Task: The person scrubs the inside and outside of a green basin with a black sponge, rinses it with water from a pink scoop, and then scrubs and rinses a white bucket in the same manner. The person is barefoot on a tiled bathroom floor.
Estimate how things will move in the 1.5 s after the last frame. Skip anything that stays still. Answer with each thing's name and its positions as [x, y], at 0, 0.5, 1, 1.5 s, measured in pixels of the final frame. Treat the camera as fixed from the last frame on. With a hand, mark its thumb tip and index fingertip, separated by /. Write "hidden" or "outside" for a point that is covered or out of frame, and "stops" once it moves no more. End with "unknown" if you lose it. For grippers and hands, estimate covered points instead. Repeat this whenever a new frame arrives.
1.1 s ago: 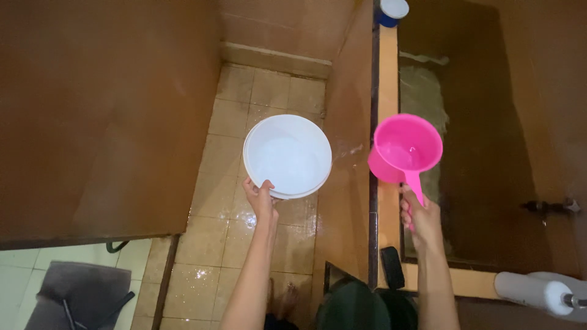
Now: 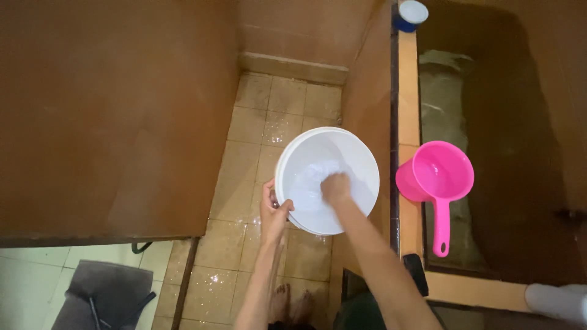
white bucket: [327, 181] [314, 181] [317, 177] [312, 187]
left hand: [292, 208]/[280, 180] [285, 207]/[269, 183] [291, 202]/[275, 174] [298, 196]/[281, 173]
right hand: [329, 190]/[330, 191] [326, 188]/[327, 174] [297, 210]/[300, 213] [304, 213]/[307, 234]

